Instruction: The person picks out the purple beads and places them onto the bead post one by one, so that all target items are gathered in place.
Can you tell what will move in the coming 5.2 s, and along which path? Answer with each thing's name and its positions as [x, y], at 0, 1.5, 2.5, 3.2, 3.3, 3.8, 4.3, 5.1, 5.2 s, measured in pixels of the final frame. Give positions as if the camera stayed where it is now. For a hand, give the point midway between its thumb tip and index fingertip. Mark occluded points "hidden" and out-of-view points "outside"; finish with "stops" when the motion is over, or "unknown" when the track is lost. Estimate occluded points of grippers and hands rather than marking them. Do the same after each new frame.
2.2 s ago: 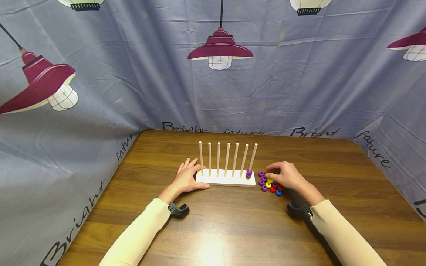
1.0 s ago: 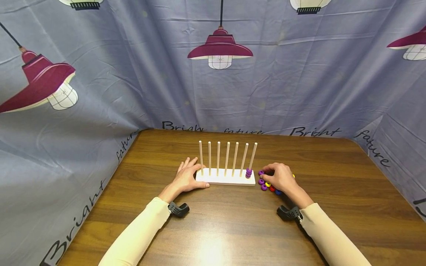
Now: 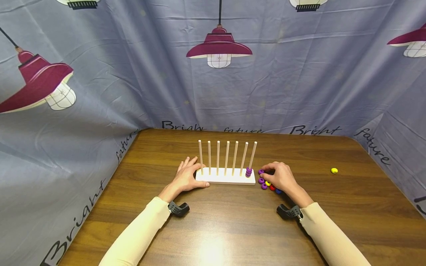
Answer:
purple bead: [261, 172] [263, 170] [266, 155] [268, 144] [268, 143] [265, 134] [261, 135] [256, 140] [256, 140]
right hand: [266, 173] [267, 171] [271, 156] [273, 145] [273, 144] [269, 135] [266, 135] [261, 142] [261, 142]

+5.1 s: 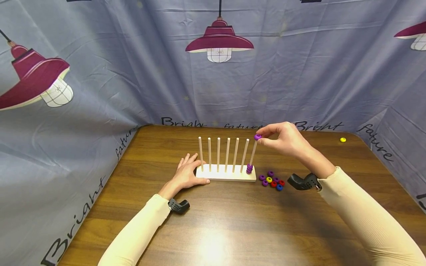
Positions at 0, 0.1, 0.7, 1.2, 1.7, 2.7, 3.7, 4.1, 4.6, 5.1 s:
purple bead: [258, 137] [258, 137] [257, 140] [251, 165] stops
right hand: [262, 139] [262, 139] [261, 141] [265, 139] [269, 138] [286, 156] [278, 170] [276, 171] stops

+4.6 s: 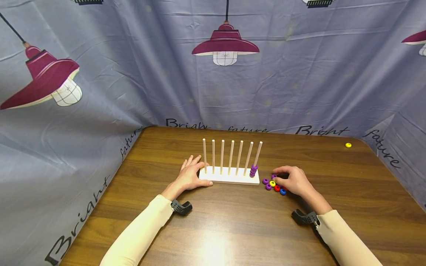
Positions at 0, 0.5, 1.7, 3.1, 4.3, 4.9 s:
purple bead: [274, 176] [274, 176] [275, 170] [277, 137] [261, 140] [255, 165]
right hand: [279, 176] [278, 177] [280, 171] [280, 138] [265, 141] [266, 142]

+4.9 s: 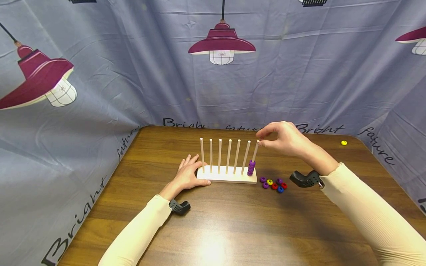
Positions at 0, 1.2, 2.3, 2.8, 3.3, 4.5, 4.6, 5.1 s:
right hand: [263, 140] [287, 149] [285, 174] [283, 179] [282, 181] [281, 179] [281, 178] [280, 174]

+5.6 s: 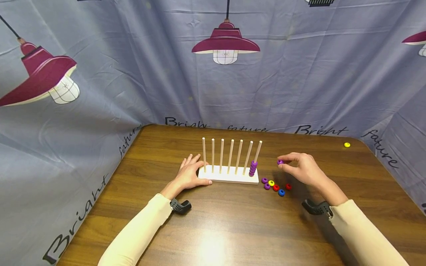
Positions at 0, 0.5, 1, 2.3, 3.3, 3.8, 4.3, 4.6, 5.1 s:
purple bead: [280, 162] [281, 152] [279, 140] [264, 137] [262, 140] [257, 155] [255, 161] stops
right hand: [284, 163] [285, 153] [282, 142] [267, 138] [264, 141] [267, 141] [273, 141] [278, 143] [284, 148]

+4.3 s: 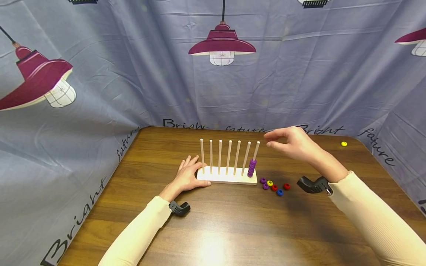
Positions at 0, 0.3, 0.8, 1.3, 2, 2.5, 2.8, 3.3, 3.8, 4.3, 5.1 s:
right hand: [271, 141] [276, 143] [281, 148] [282, 154] [277, 162] [273, 172] [270, 176] [265, 180] stops

